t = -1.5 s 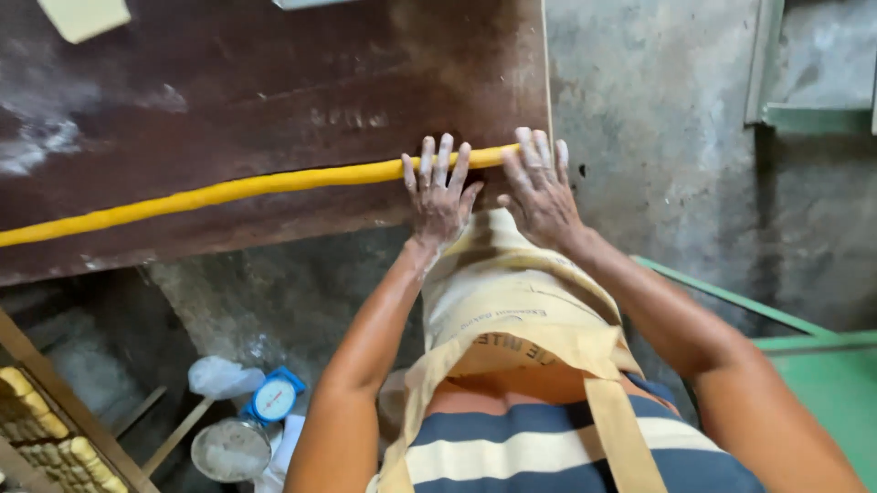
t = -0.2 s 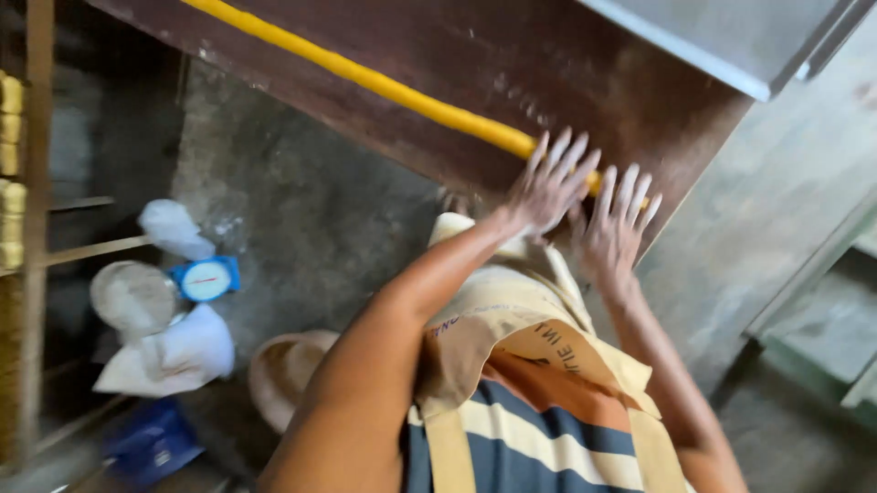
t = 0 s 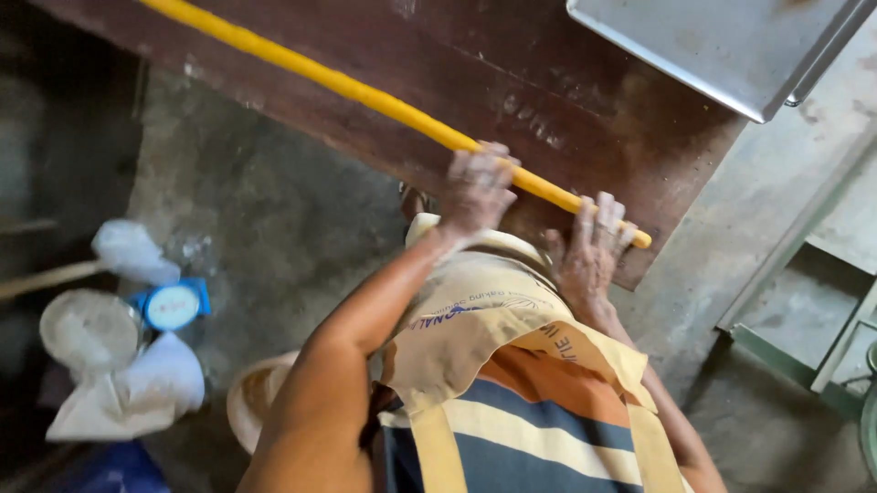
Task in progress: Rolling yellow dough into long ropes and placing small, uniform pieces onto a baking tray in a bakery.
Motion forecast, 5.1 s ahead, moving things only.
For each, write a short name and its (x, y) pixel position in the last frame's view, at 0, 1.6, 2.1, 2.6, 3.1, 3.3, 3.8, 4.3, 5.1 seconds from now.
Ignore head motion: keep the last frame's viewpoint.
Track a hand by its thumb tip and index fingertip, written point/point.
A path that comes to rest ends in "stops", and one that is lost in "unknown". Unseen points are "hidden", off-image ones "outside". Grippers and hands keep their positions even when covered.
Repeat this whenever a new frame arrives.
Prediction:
long yellow dough rope: (247, 42) (196, 10) (204, 16) (205, 2) (220, 13) (228, 17) (215, 17) outside outside
left hand: (518, 192)/(515, 162) (332, 85)/(328, 49) (282, 101)/(280, 61) (287, 58)/(281, 18) (405, 32)/outside (372, 103)/(362, 41) (207, 12)/outside (155, 12)/outside outside
right hand: (547, 231)/(582, 197) (361, 127)/(373, 85) (333, 130)/(344, 91) (314, 95)/(340, 52) (440, 67)/(466, 23) (415, 121)/(438, 74) (260, 46)/outside (202, 60)/(199, 7) outside

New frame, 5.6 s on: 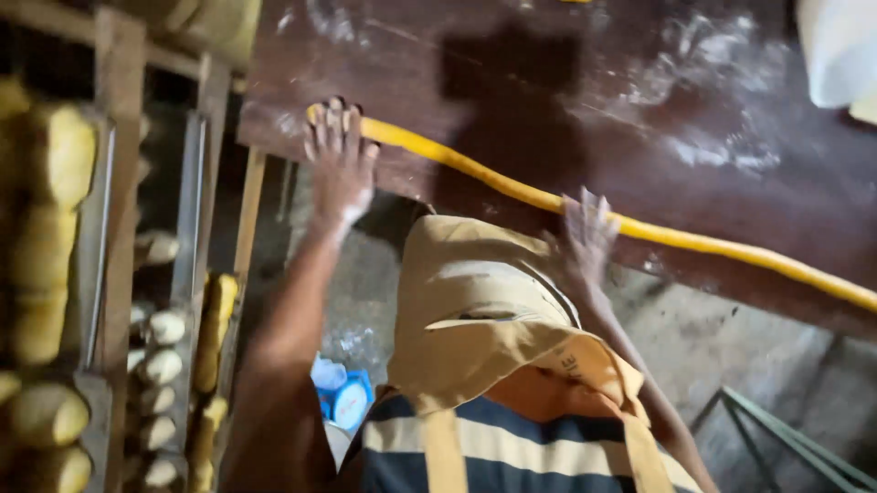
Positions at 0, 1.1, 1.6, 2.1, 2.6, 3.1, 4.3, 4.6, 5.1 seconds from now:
long yellow dough rope: (674, 238) (640, 215) (641, 218) (613, 209) (615, 207) (636, 208) (671, 237) (721, 244) (709, 250)
left hand: (382, 149)/(361, 109) (414, 196)/(427, 166) (397, 146)/(398, 107) (326, 116)/(307, 100) (322, 116)/(289, 89) (391, 59)/(360, 8) (431, 183)/(435, 155) (586, 196)/(589, 153) (555, 211)/(561, 180)
right hand: (559, 232)/(581, 193) (440, 224)/(453, 179) (425, 173)/(435, 132) (404, 171)/(415, 136) (399, 172)/(410, 137) (399, 110)/(420, 65) (546, 207)/(561, 192) (661, 228)/(696, 203) (652, 259)/(681, 232)

